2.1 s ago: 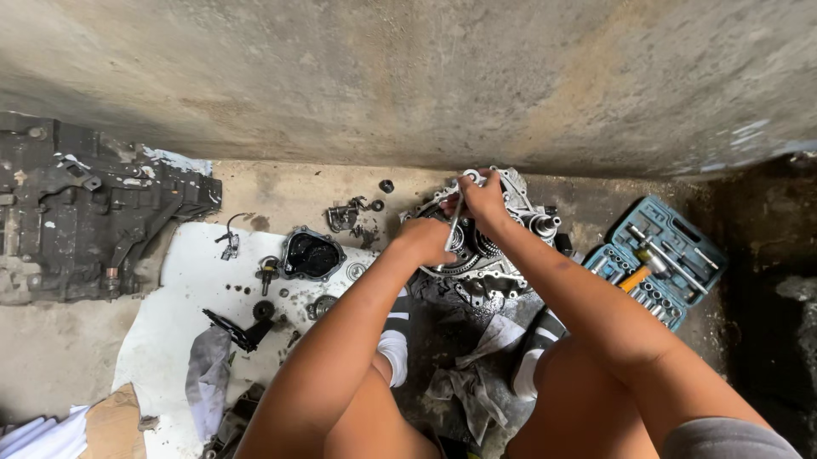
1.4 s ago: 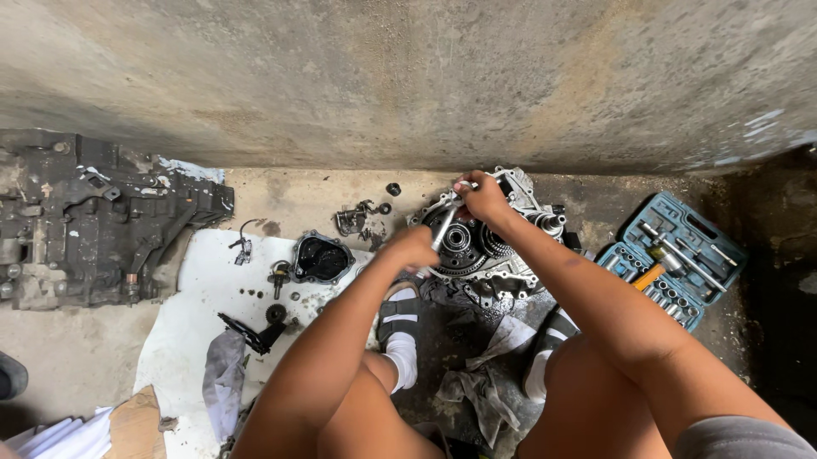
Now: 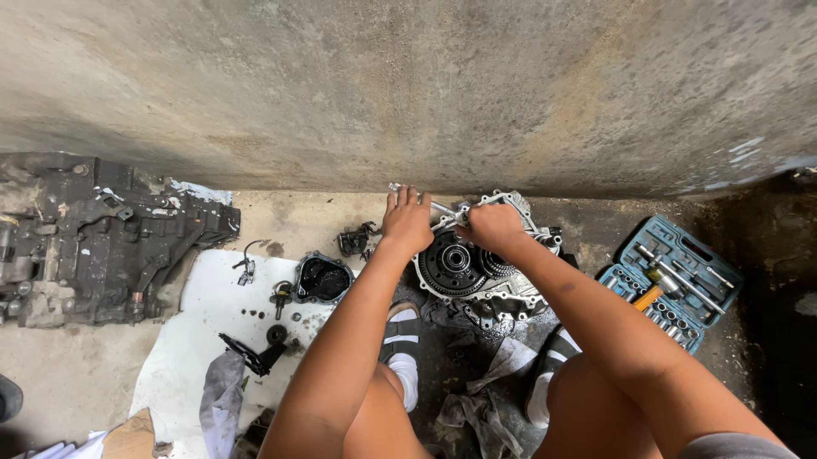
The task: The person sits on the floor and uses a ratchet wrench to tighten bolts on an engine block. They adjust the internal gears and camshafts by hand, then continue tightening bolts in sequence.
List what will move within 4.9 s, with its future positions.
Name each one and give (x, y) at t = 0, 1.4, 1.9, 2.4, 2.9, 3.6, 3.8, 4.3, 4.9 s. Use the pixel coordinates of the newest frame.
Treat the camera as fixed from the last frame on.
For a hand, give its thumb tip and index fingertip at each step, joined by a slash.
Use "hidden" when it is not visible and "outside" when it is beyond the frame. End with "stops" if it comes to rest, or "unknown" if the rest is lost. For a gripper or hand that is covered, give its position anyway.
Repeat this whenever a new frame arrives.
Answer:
chrome ratchet wrench with socket extension: (431, 205) (431, 251) (447, 184) (455, 267) (468, 264) (425, 241) (425, 208) (449, 266) (430, 197)
left hand: (420, 228)/(423, 193) (438, 219)/(430, 197) (441, 202)/(430, 187) (440, 256)/(429, 236) (472, 276)/(469, 279) (413, 249)/(414, 243) (413, 211)/(418, 195) (459, 268)/(454, 274) (430, 209)/(434, 190)
right hand: (456, 233)/(480, 229) (462, 223)/(453, 213) (457, 224)/(474, 215) (467, 229)/(451, 225) (477, 236)/(462, 214) (458, 243)/(450, 237) (453, 241)/(448, 235) (449, 235)/(443, 229) (452, 228)/(452, 227)

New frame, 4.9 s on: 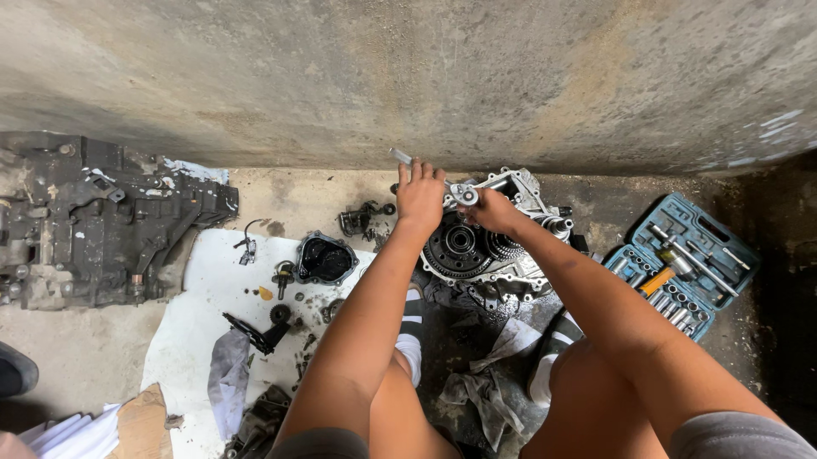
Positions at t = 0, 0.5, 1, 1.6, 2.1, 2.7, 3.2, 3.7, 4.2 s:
chrome ratchet wrench with socket extension: (434, 177) (462, 234) (436, 187) (450, 232) (433, 189) (444, 239) (424, 198) (422, 217) (428, 209)
left hand: (433, 190)/(438, 169) (469, 237)/(465, 236) (426, 190)/(428, 179) (448, 246)/(440, 246) (427, 186)/(428, 172) (442, 248)/(438, 247) (426, 202)/(428, 197) (431, 228)/(430, 227) (433, 221)/(433, 215)

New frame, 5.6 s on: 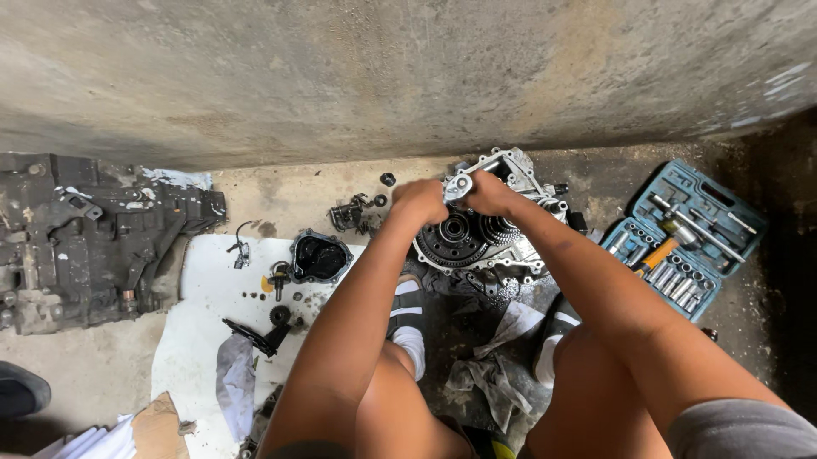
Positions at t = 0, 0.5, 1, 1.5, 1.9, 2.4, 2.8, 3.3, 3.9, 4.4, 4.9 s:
chrome ratchet wrench with socket extension: (425, 199) (422, 170) (420, 176) (413, 191) (436, 222) (413, 195) (433, 218) (415, 194) (409, 193) (445, 230) (417, 170)
left hand: (434, 210)/(436, 206) (420, 180)/(422, 164) (409, 181)/(411, 173) (410, 197)/(409, 189) (432, 238)/(428, 235) (414, 199)/(415, 193) (432, 221)/(432, 221) (421, 200)/(422, 194) (416, 194)/(417, 191) (450, 227)/(449, 221) (419, 175)/(424, 168)

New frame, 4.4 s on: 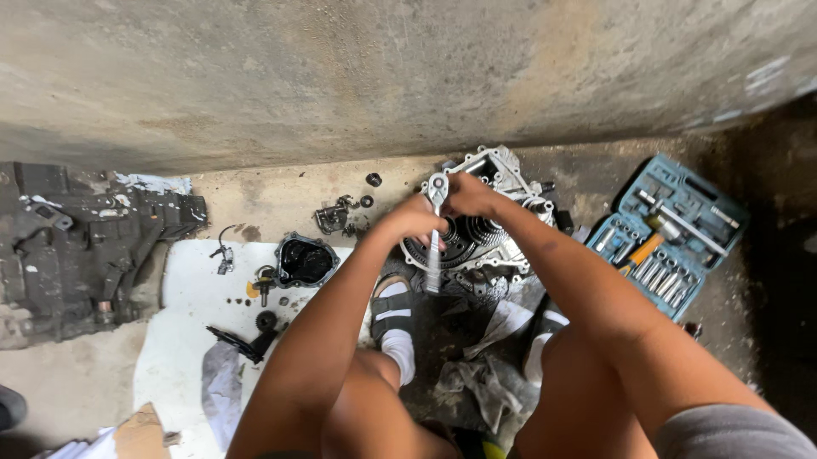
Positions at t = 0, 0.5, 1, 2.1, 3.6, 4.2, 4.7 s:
chrome ratchet wrench with socket extension: (435, 231) (406, 170) (444, 240) (433, 225) (398, 202) (422, 182) (521, 240)
left hand: (440, 228)/(439, 222) (408, 176)/(412, 169) (451, 235)/(443, 237) (441, 228)/(438, 226) (411, 209)/(408, 199) (453, 189)/(421, 196) (469, 171)/(467, 202)
right hand: (440, 201)/(430, 197) (436, 210)/(438, 204) (437, 210)/(432, 204) (439, 202)/(436, 194) (433, 203)/(432, 191) (451, 180)/(449, 177) (552, 202)/(571, 231)

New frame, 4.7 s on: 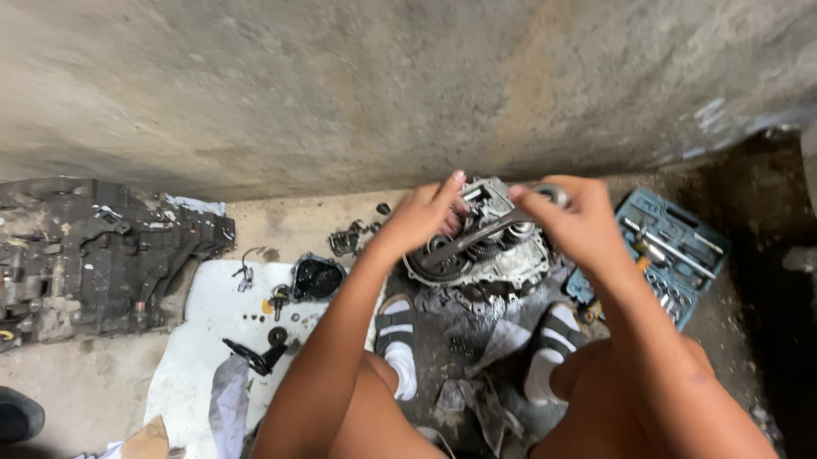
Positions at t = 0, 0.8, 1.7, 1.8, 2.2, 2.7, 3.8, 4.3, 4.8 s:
chrome ratchet wrench with socket extension: (495, 227) (628, 166) (613, 168) (618, 169) (601, 175) (614, 165) (553, 171) (499, 222) (380, 212)
left hand: (456, 179)/(457, 211) (447, 230)/(431, 229) (452, 345)/(447, 349) (451, 342)/(447, 352) (474, 337)/(470, 333) (482, 343)/(479, 343) (496, 299)/(481, 286) (537, 216)/(498, 205) (463, 173)/(426, 195)
right hand: (517, 194)/(535, 219) (688, 150)/(686, 181) (695, 157)/(681, 184) (690, 159)/(679, 182) (677, 164)/(656, 192) (689, 168)/(675, 189) (619, 159)/(614, 188) (544, 171)/(540, 207) (531, 193)/(522, 200)

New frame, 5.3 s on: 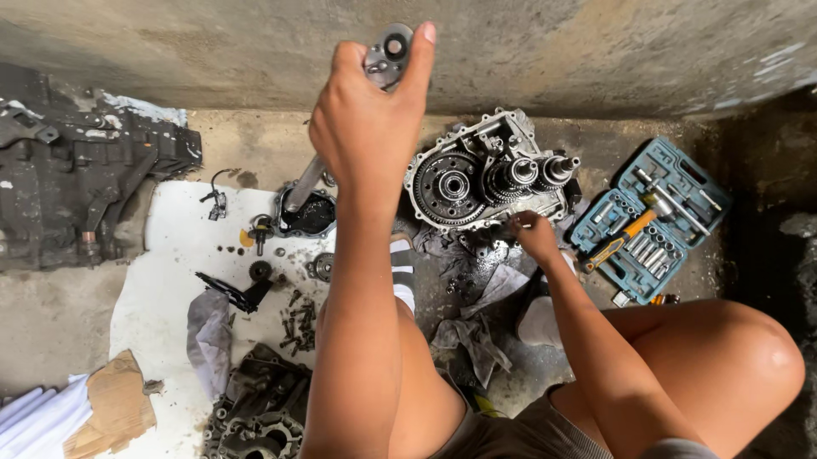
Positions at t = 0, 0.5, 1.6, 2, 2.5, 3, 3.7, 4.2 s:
chrome ratchet wrench with socket extension: (347, 121) (333, 127) (340, 131) (328, 140) (317, 148) (321, 144) (317, 145) (325, 143)
left hand: (427, 37)/(383, 77) (419, 41)/(376, 81) (427, 55)/(382, 88) (413, 62)/(367, 94) (399, 70)/(354, 103) (405, 69)/(360, 103) (396, 69)/(354, 100) (408, 70)/(366, 101)
right hand: (507, 216)/(508, 209) (523, 197)/(519, 196) (471, 219)/(480, 207) (501, 198)/(490, 175) (498, 188)/(498, 171) (507, 194)/(499, 174) (510, 192)/(503, 176) (496, 184)/(496, 175)

